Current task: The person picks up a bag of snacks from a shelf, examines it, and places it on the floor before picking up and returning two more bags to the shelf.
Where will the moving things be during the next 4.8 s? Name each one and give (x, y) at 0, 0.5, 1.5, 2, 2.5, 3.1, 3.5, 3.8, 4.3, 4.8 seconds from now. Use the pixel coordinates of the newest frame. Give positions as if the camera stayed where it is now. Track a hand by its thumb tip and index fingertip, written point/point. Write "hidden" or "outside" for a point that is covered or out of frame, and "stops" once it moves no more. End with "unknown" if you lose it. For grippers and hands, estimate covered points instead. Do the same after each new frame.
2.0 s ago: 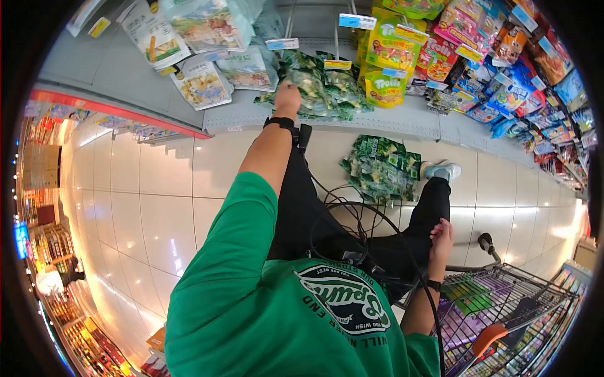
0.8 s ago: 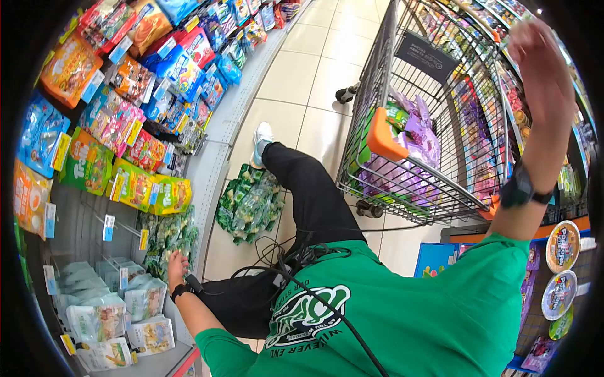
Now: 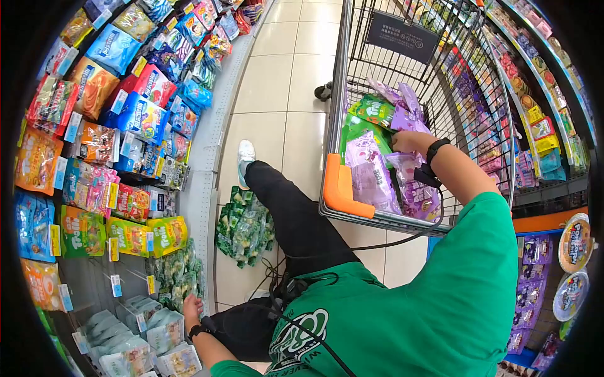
purple snack pouch: (370, 172) (370, 172) (370, 172) (390, 141) (397, 123) (397, 123) (397, 123) hidden hidden hidden
purple snack pouch: (408, 121) (414, 109) (417, 102) (417, 102) (417, 102) (417, 102) (417, 102) hidden hidden hidden
shopping cart with orange corners: (415, 123) (415, 123) (415, 123) (415, 123) (415, 123) (415, 123) (415, 123) (353, 205) (365, 173) (369, 154)
left hand: (192, 295)/(193, 293) (193, 290)/(194, 289) (194, 288)/(195, 285) (194, 288)/(196, 285) (196, 283)/(197, 280) (196, 283)/(197, 281) (194, 281)/(196, 278) (196, 277)/(194, 272) (189, 288)/(188, 283) (192, 292)/(189, 286)
right hand: (396, 150)/(398, 149) (409, 144)/(407, 145) (375, 143)/(374, 145) (409, 133)/(399, 122) (351, 169)/(360, 173) (360, 166)/(359, 172) (354, 109)/(355, 102) (336, 245)/(301, 201) (298, 188)/(297, 171) (303, 134)/(307, 119)

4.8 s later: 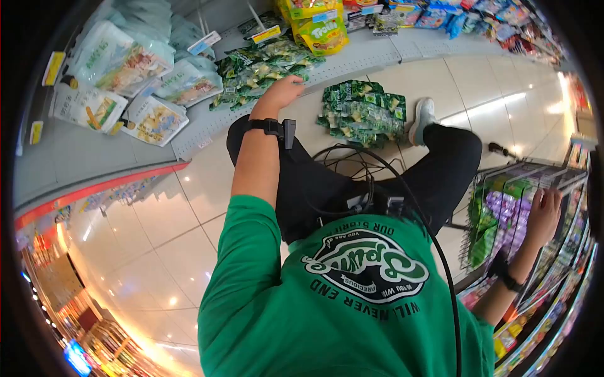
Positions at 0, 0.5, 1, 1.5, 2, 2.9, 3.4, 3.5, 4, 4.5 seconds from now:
green kale yogurt snack pouch: (368, 118) (368, 118) (368, 118) (368, 118) (370, 113) (384, 105) (348, 97) (344, 99) (306, 61) (280, 52)
shopping cart with orange corners: (514, 221) (515, 236) (528, 209) stops
left hand: (302, 89)/(300, 82) (274, 104)/(272, 100) (289, 108)/(286, 101) (294, 126)/(289, 119) (316, 129)/(310, 122) (330, 120)/(319, 115) (337, 109)/(337, 114) (337, 113)/(337, 119) (295, 104)/(294, 94) (270, 97)/(265, 82)
right hand: (544, 190)/(549, 189) (545, 186)/(551, 184) (457, 85)/(451, 83) (389, 120)/(390, 124) (379, 125)/(374, 130) (403, 110)/(393, 111) (407, 137)/(392, 133) (404, 134)/(394, 133) (373, 117)/(366, 109) (345, 102)/(339, 93)

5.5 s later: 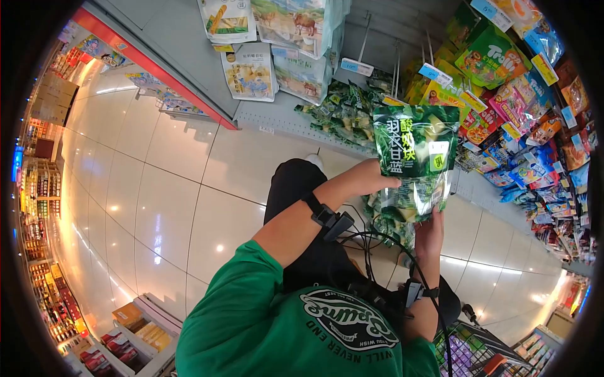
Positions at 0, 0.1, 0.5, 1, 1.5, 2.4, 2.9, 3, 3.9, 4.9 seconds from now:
green kale yogurt snack pouch: (414, 160) (411, 162) (413, 163) (417, 165) (417, 167) (417, 162) (427, 163) (427, 161) (426, 167) (417, 179)
left hand: (398, 185)/(404, 174) (398, 185)/(402, 174) (396, 186)/(402, 174) (402, 186)/(404, 177) (400, 187)/(406, 177) (402, 184)/(406, 175) (410, 182)/(411, 175) (409, 180)/(410, 173) (406, 188)/(411, 180) (401, 198)/(404, 190)
right hand: (437, 207)/(435, 198) (437, 207)/(434, 198) (436, 213)/(434, 203) (437, 218)/(439, 207) (433, 221)/(438, 206) (433, 222)/(439, 205) (436, 230)/(448, 210) (437, 230)/(449, 210) (443, 223)/(445, 206) (436, 224)/(434, 210)

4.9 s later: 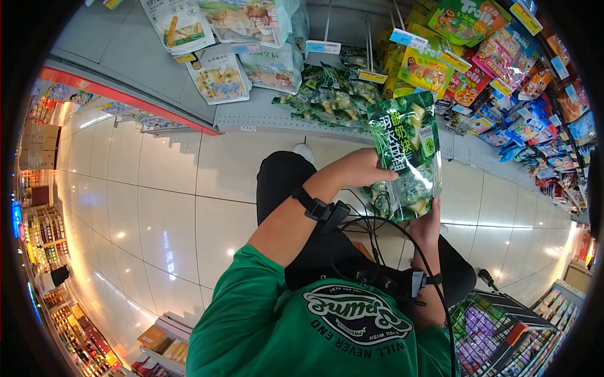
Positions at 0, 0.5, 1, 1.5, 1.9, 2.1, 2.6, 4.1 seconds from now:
green kale yogurt snack pouch: (408, 155) (409, 153) (414, 147) (418, 147) (416, 148) (416, 150) (421, 151) (451, 179)
left hand: (394, 178)/(396, 167) (394, 180)/(395, 167) (385, 165)/(390, 162) (389, 159)/(392, 160) (391, 157)/(394, 158) (390, 157)/(393, 159) (393, 140)/(400, 143) (416, 172)/(421, 173)
right hand: (436, 198)/(432, 183) (437, 199)/(434, 184) (434, 208)/(445, 188) (429, 211)/(448, 192) (429, 209)/(447, 191) (428, 208)/(443, 191) (433, 211)/(448, 194) (468, 233)/(445, 212)

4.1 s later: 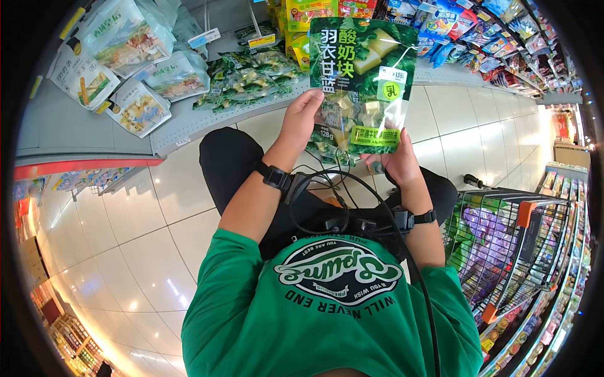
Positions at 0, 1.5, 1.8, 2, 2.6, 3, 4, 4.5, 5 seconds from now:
green kale yogurt snack pouch: (360, 85) (361, 90) (366, 86) (368, 94) (388, 95) (385, 91) (377, 95) stops
green kale yogurt snack pouch: (243, 85) (243, 85) (243, 85) (243, 85) (242, 86) (239, 76) (237, 78) (227, 81) (227, 81)
left hand: (320, 94)/(329, 95) (322, 100)/(332, 92) (335, 110)/(339, 98) (340, 116)/(343, 108) (251, 91)/(253, 100) (240, 82)/(241, 86) (273, 103)/(268, 90) stops
right hand: (405, 126)/(374, 119) (385, 151)/(383, 121) (387, 138)/(387, 123) (400, 137)/(394, 128) (411, 138)/(403, 135) (408, 135)/(400, 133) stops

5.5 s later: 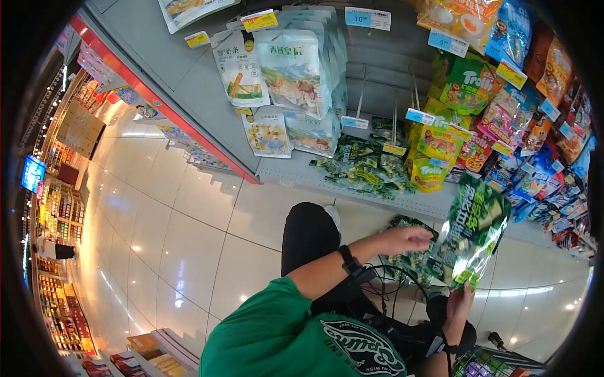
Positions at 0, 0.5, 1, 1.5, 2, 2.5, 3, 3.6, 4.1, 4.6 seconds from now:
green kale yogurt snack pouch: (471, 231) (423, 167) (374, 102) (384, 95) (375, 89) (374, 81) (368, 62) stops
left hand: (426, 246)/(430, 237) (395, 216)/(410, 217) (362, 152)/(369, 149) (370, 144)/(377, 143) (368, 134)/(375, 132) (361, 133)/(363, 131) (367, 143)/(371, 138) (367, 144)/(371, 140) (349, 148)/(354, 146) (359, 176)/(364, 174)
right hand: (468, 284)/(469, 273) (440, 230)/(444, 210) (479, 304)/(485, 294) (468, 341)/(474, 336) (469, 337)/(475, 332) (470, 336)/(475, 331) (469, 336)/(475, 332) (471, 335)/(476, 330) (474, 322)/(477, 316) (438, 268)/(435, 267)

